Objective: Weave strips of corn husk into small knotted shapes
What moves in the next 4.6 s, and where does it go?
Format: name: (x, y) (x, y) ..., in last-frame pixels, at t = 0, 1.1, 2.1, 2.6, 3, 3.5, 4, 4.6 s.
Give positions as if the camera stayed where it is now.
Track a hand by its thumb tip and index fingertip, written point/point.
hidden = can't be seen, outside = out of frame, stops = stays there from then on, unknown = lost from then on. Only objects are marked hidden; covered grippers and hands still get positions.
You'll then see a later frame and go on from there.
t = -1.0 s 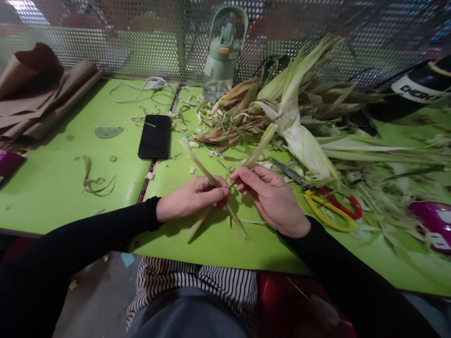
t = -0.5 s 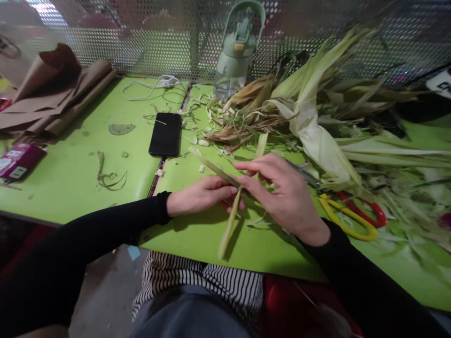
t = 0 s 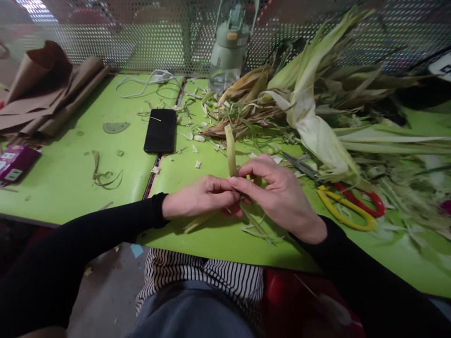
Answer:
knotted corn husk strips: (236, 189) (234, 168) (230, 167) (223, 163) (227, 167) (236, 174) (235, 185) (248, 195)
left hand: (242, 198)/(243, 210) (228, 171)/(227, 175) (239, 167)/(240, 164) (225, 164)/(234, 162) (235, 173)/(233, 172) (246, 183)/(239, 187) (243, 186)/(245, 203) (256, 196)/(251, 206)
right hand: (232, 176)/(239, 187) (234, 186)/(246, 203) (224, 188)/(227, 201) (240, 171)/(241, 164) (233, 174)/(233, 174) (239, 167)/(236, 174) (226, 172)/(229, 176) (230, 172)/(236, 179)

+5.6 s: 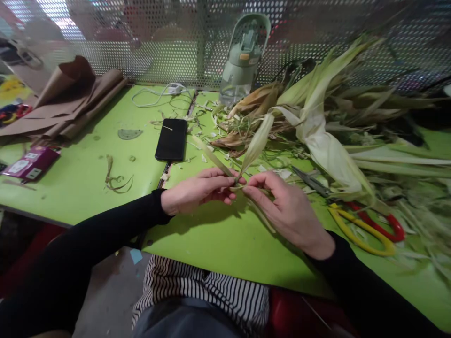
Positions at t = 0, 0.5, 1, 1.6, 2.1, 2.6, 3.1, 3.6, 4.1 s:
knotted corn husk strips: (237, 183) (243, 186) (238, 185) (239, 189) (241, 187) (234, 190) (241, 194) (245, 197) (247, 196)
left hand: (236, 181)/(240, 183) (240, 187)/(244, 192) (241, 188)/(239, 191) (242, 195)/(236, 203) (247, 186)/(239, 199) (240, 195)/(233, 204) (247, 199)/(234, 219) (253, 198)/(246, 221) (255, 196)/(247, 215)
right hand: (245, 185)/(247, 188) (251, 192)/(250, 192) (247, 193)/(242, 193) (237, 195)/(240, 189) (240, 190)/(245, 194) (241, 194)/(234, 194) (235, 200)/(237, 196) (233, 201)/(243, 203) (248, 193)/(236, 187)

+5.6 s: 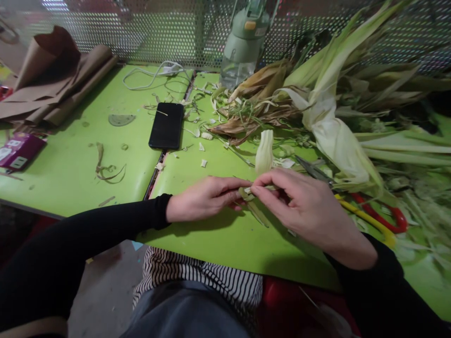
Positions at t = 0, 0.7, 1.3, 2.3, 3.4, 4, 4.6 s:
knotted corn husk strips: (247, 192) (246, 189) (246, 182) (247, 187) (242, 186) (251, 180) (247, 197)
left hand: (247, 194)/(256, 195) (249, 189)/(258, 189) (252, 187)/(258, 182) (250, 196)/(249, 184) (246, 193)/(249, 184) (251, 187)/(248, 179) (247, 199)/(251, 199)
right hand: (254, 185)/(256, 193) (254, 186)/(252, 191) (257, 178)/(253, 179) (254, 186)/(249, 182) (246, 187)/(244, 184) (257, 178)/(255, 176) (249, 178)/(252, 176)

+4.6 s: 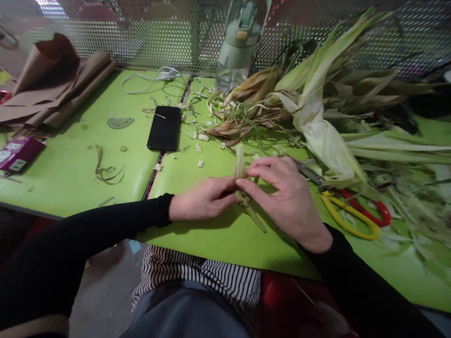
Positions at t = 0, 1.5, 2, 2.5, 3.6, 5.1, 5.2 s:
knotted corn husk strips: (242, 194) (231, 172) (236, 166) (232, 171) (242, 189) (236, 182) (236, 178)
left hand: (242, 196)/(245, 196) (237, 175)/(232, 170) (243, 165)/(240, 173) (239, 180)/(241, 176) (247, 199)/(241, 205) (242, 183)/(236, 178) (246, 182)/(234, 179)
right hand: (243, 176)/(246, 174) (261, 185)/(265, 194) (220, 182)/(216, 193) (230, 194)/(235, 200) (245, 183)/(242, 183) (243, 183)/(247, 198) (243, 183)/(247, 199)

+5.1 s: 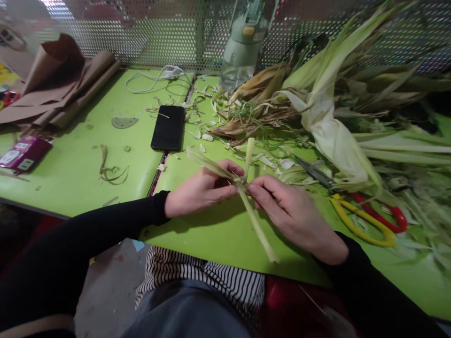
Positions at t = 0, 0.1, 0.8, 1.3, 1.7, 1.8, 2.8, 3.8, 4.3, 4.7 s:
knotted corn husk strips: (242, 184) (241, 180) (244, 186) (241, 176) (239, 186) (240, 186) (247, 175) (251, 203) (245, 188) (249, 191)
left hand: (247, 186)/(242, 180) (253, 185)/(240, 181) (237, 186)/(234, 192) (240, 179)/(243, 182) (245, 191)/(241, 194) (247, 194)/(242, 195) (244, 190)/(246, 173) (253, 207)/(254, 220) (244, 188)/(258, 188) (247, 182)/(252, 185)
right hand: (249, 185)/(253, 200) (249, 185)/(253, 202) (237, 204)/(245, 220) (248, 193)/(252, 212) (251, 189)/(256, 212) (252, 190)/(259, 214) (265, 177)/(256, 197) (264, 173)/(258, 186) (249, 182)/(250, 192) (246, 184)/(242, 184)

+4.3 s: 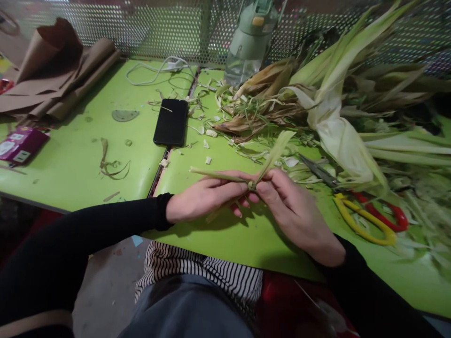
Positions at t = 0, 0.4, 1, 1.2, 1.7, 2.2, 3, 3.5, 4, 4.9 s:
knotted corn husk strips: (252, 185) (256, 188) (261, 198) (262, 197) (255, 188) (251, 189) (257, 189) (268, 194) (267, 191) (249, 171)
left hand: (251, 186)/(264, 185) (254, 179)/(259, 182) (256, 195)/(243, 216) (258, 192)/(239, 214) (259, 194)/(252, 205) (252, 191)/(240, 205) (263, 191)/(251, 203) (257, 195)/(237, 209) (260, 196)/(244, 208) (255, 175)/(262, 167)
right hand: (257, 180)/(255, 190) (253, 181)/(248, 181) (249, 201)/(244, 202) (252, 199)/(255, 200) (260, 178)/(249, 182) (247, 193)/(245, 181) (251, 192)/(250, 186) (253, 195)/(257, 191) (268, 177)/(258, 180) (244, 185)/(251, 201)

